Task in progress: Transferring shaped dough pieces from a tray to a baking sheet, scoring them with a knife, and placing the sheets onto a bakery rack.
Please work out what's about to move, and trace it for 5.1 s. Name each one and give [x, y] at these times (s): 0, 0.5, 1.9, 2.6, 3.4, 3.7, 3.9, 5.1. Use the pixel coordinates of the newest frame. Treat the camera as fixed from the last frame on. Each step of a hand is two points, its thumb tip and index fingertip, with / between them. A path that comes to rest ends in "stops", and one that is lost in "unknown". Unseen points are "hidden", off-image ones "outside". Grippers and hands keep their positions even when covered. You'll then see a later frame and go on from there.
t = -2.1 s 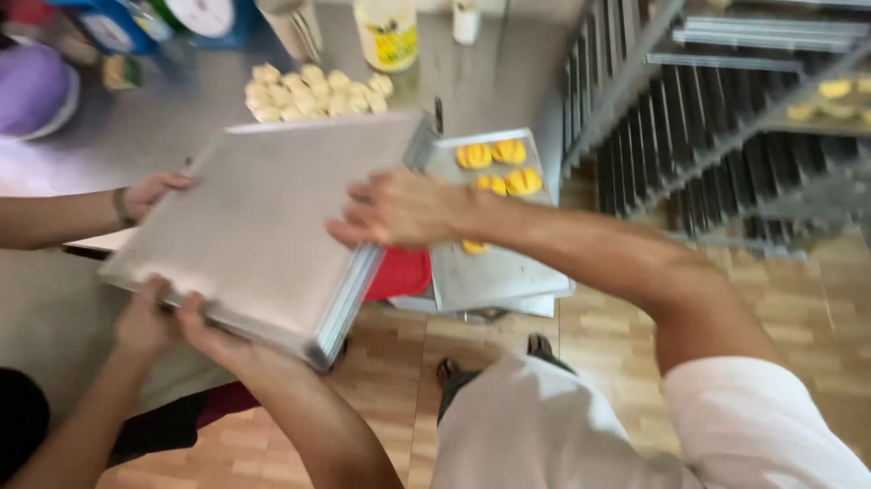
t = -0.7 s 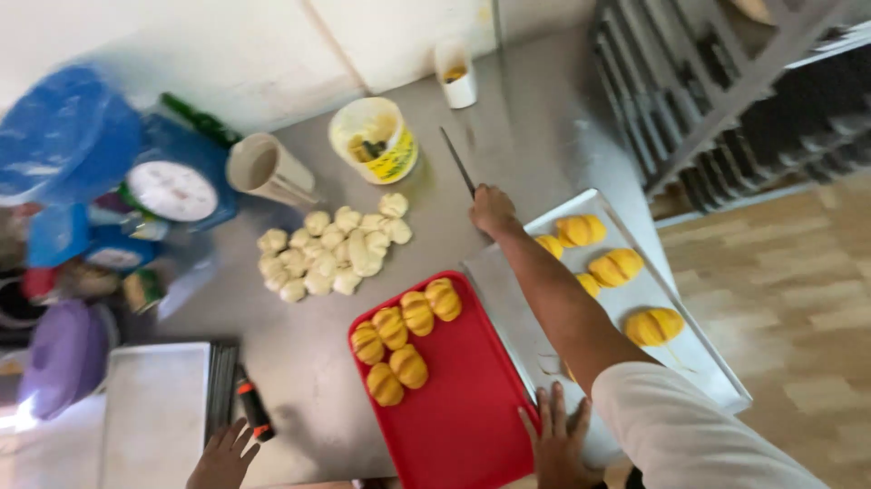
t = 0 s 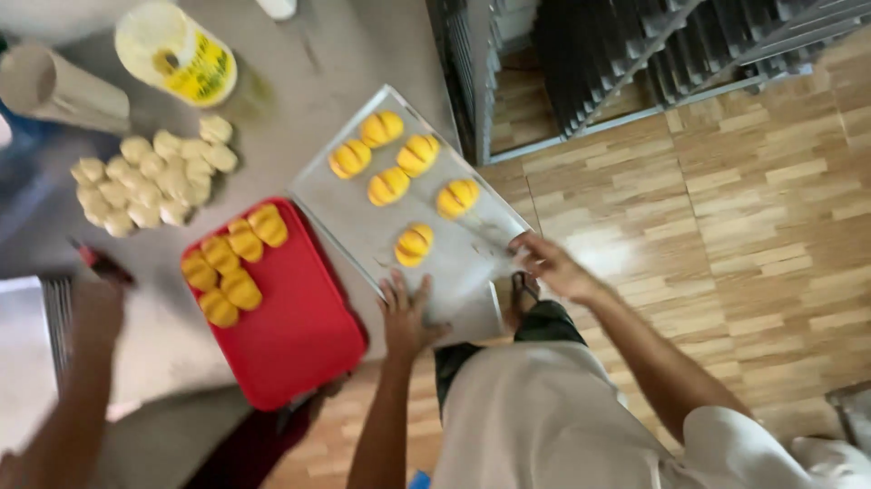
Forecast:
dark-handled knife: [501, 254] [476, 294] [459, 217] [440, 177] [431, 180] stops
metal baking sheet: [411, 204] [417, 215] [379, 209] [377, 209] [371, 199] [377, 198] [384, 204] [396, 167]
red plastic tray: [275, 304] [275, 304] [275, 304] [275, 304] [275, 304] [252, 310] [261, 311] [329, 301]
scored yellow bun: [414, 244] [414, 244] [414, 244] [414, 244] [405, 230] [403, 229] [403, 229] [409, 180]
scored yellow bun: [457, 197] [457, 197] [432, 184] [422, 171] [433, 214] [433, 214] [433, 214] [432, 158]
left hand: [449, 334]/[429, 279] [441, 329]/[426, 308] [437, 325]/[423, 310] [476, 281]/[462, 246] [416, 244]/[388, 237] [330, 300]/[295, 305] [354, 311]/[325, 302] [433, 195]/[400, 174]
right hand: [523, 260]/[508, 245] [510, 301]/[501, 288] [498, 230]/[471, 217] [464, 199]/[447, 180] [444, 175]/[432, 161] [423, 150]/[415, 122] [432, 151]/[435, 144] [427, 175]/[422, 139]

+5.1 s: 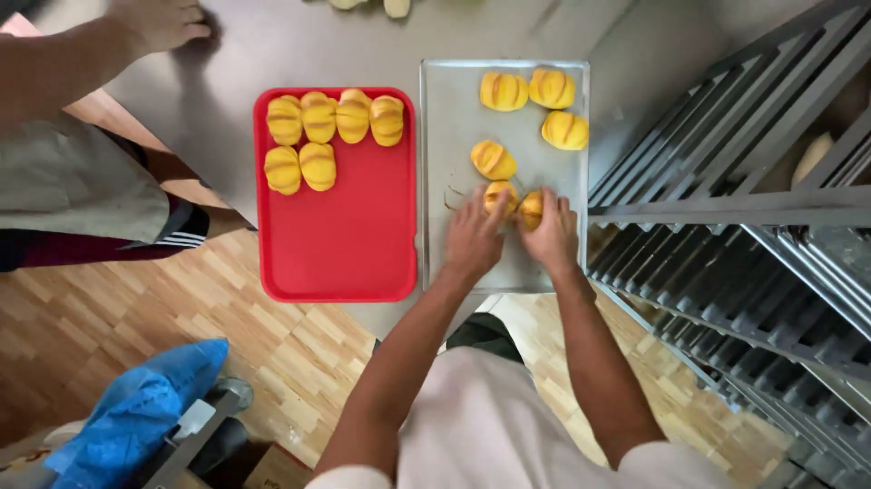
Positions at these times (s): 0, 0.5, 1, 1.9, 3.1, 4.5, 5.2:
scored yellow bun: [499, 200] [388, 187] [356, 173] [353, 163] stops
scored yellow bun: [532, 206] [481, 209] [390, 178] [387, 168] stops
scored yellow bun: [493, 159] [493, 159] [493, 159] [474, 170] [323, 232] [322, 206] [322, 206]
scored yellow bun: [504, 91] [504, 91] [504, 91] [504, 91] [283, 227] [289, 216] [289, 216]
scored yellow bun: [551, 88] [551, 88] [551, 88] [551, 88] [551, 88] [566, 93] [378, 220]
scored yellow bun: [565, 130] [565, 130] [565, 130] [565, 130] [565, 130] [566, 130] [426, 215]
left hand: [500, 231]/[503, 193] [402, 211]/[388, 174] [363, 200]/[354, 151] [464, 154]/[478, 110] [310, 237]/[284, 195] [537, 121]/[570, 76] [402, 240]/[375, 207]
right hand: [515, 214]/[545, 188] [471, 221]/[494, 187] [380, 199]/[392, 161] [472, 189]/[483, 153] [322, 247]/[344, 211] [546, 158]/[565, 123] [421, 237]/[443, 206]

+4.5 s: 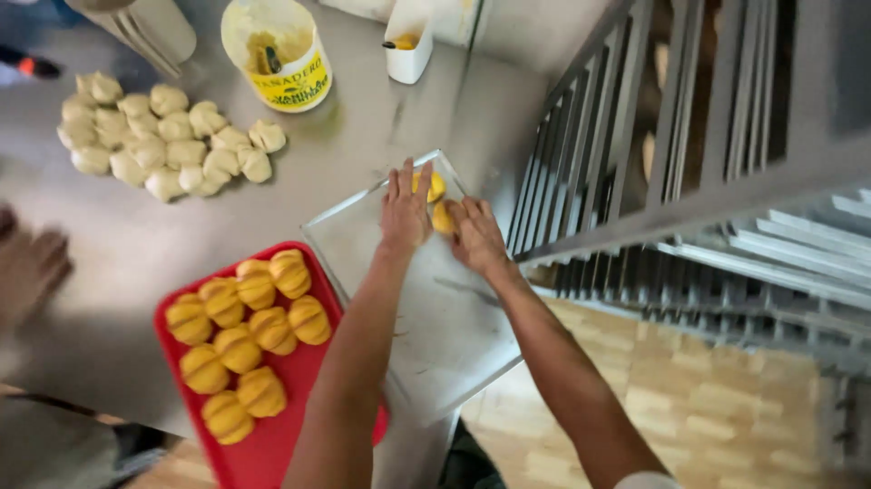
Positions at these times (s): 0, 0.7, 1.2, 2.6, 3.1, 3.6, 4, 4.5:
metal baking sheet: hidden hidden hidden hidden [769, 281] [800, 364] outside outside
scored yellow bun: [429, 186] [325, 376] [300, 377] hidden hidden hidden hidden [280, 378]
scored yellow bun: [444, 217] [366, 355] [334, 390] hidden hidden hidden hidden [315, 363]
left hand: [421, 213]/[428, 167] [347, 385]/[305, 367] [307, 412]/[291, 370] [434, 437]/[434, 412] unknown
right hand: [448, 238]/[447, 202] [362, 376]/[371, 333] [333, 408]/[337, 369] outside [769, 303]/[759, 297] [763, 393]/[763, 382] outside outside

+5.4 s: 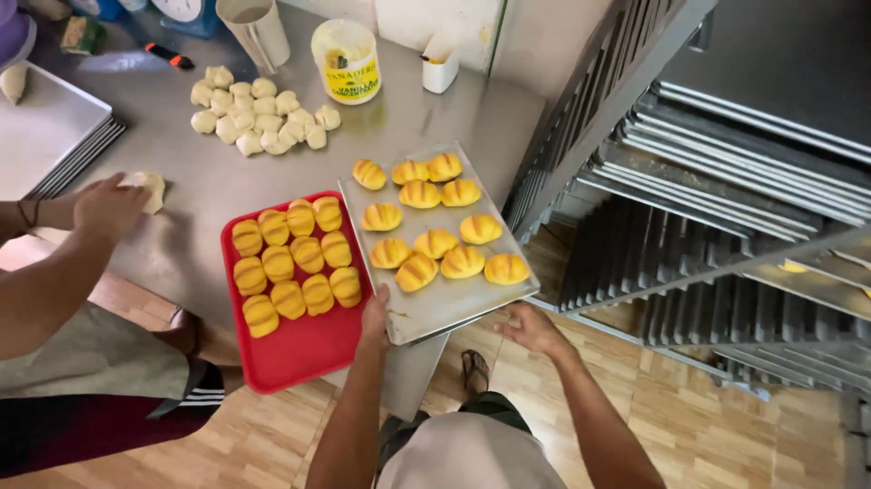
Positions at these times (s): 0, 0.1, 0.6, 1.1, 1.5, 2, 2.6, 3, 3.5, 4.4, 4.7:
dark-handled knife: hidden hidden hidden [539, 277] [527, 283] [555, 274] [481, 147] stops
metal baking sheet: [435, 242] [434, 232] [442, 220] [442, 220] [436, 221] [434, 223] [426, 238] stops
scored yellow bun: [416, 272] [416, 272] [431, 268] [429, 267] [429, 267] [429, 267] [417, 271] [429, 286] [292, 352] [262, 355] [259, 354]
scored yellow bun: [506, 269] [506, 269] [499, 269] [503, 266] [503, 266] [503, 266] [503, 266] [489, 280] [487, 280] [293, 340] [288, 340]
left hand: [387, 282]/[389, 283] [395, 275]/[384, 277] [435, 281]/[422, 262] [507, 319]/[496, 322] [487, 309]/[504, 313] [468, 286]/[470, 298] [431, 298]/[418, 277] [444, 303]/[418, 281] [315, 361]/[284, 349] [277, 367]/[250, 344] [273, 365]/[243, 341]
right hand: [489, 328]/[496, 310] [508, 318]/[509, 315] [495, 284]/[491, 255] [534, 280]/[528, 263] [559, 305]/[551, 294] [595, 318]/[582, 302] [473, 203]/[472, 189] [491, 295]/[481, 265] [479, 296]/[490, 271] [279, 358]/[304, 333] [276, 353]/[305, 331]

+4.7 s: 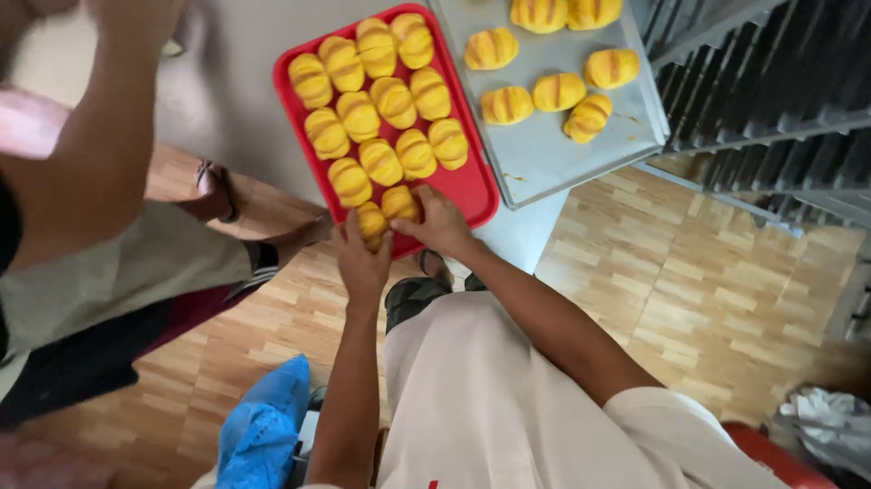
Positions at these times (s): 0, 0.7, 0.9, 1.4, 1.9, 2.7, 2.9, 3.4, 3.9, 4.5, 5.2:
scored yellow bun: [506, 105] [488, 150] [440, 192] [435, 202] stops
scored yellow bun: [559, 92] [559, 92] [559, 92] [559, 92] [502, 153] [476, 186] [470, 194] stops
scored yellow bun: [588, 118] [588, 118] [588, 118] [588, 118] [588, 118] [585, 123] [586, 120] [470, 121] [309, 128] [326, 79] [327, 90]
scored yellow bun: [611, 68] [611, 68] [611, 68] [611, 68] [611, 68] [611, 68] [600, 72] [591, 83] [606, 76] [375, 55] [365, 74]
left hand: [389, 232]/[350, 208] [424, 220]/[404, 172] [425, 224]/[404, 172] [446, 224]/[422, 165] [451, 222]/[445, 165] [527, 180]/[525, 133] [600, 153]/[606, 112] [503, 147]/[473, 105] [326, 149]/[277, 113] [351, 101]/[317, 58] [359, 104]/[308, 58]
right hand: [395, 220]/[416, 193] [481, 176]/[494, 139] [430, 214]/[447, 179] [510, 137]/[517, 103] [497, 176]/[506, 131] [595, 119]/[615, 90] [617, 90]/[612, 46] [599, 101]/[588, 65] [595, 100]/[600, 52] [349, 73]/[384, 47] [408, 53]/[422, 20]

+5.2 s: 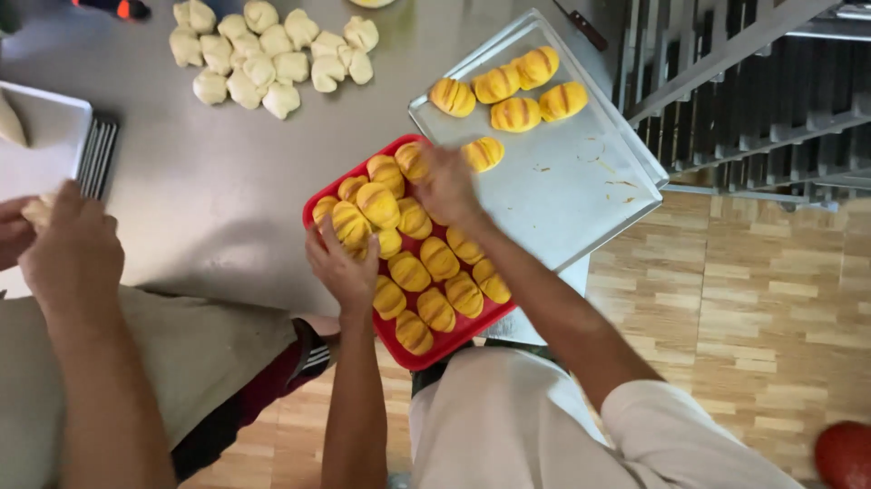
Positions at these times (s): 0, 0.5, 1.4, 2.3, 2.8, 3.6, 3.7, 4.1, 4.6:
scored yellow bun: [480, 155] [427, 161] [407, 183] stops
scored yellow bun: [516, 114] [516, 114] [510, 123] [379, 271] [376, 267] [371, 262] [373, 266] [371, 262] hidden
scored yellow bun: [562, 101] [562, 101] [562, 101] [562, 101] [568, 92] [400, 245] [400, 249] [403, 242] [403, 242]
left hand: [378, 233]/[329, 210] [396, 221]/[367, 179] [378, 219]/[338, 183] [348, 248]/[326, 224] [374, 263]/[338, 244] [389, 264]/[342, 242] [388, 262]/[340, 242] [402, 262]/[339, 237] [430, 248]/[393, 207]
right hand: [411, 182]/[416, 152] [418, 182]/[432, 149] [502, 145]/[510, 106] [380, 292]/[373, 260] [524, 129]/[528, 86] [393, 266]/[401, 227] [394, 261]/[399, 225] [420, 224]/[424, 198] [447, 118]/[433, 95]

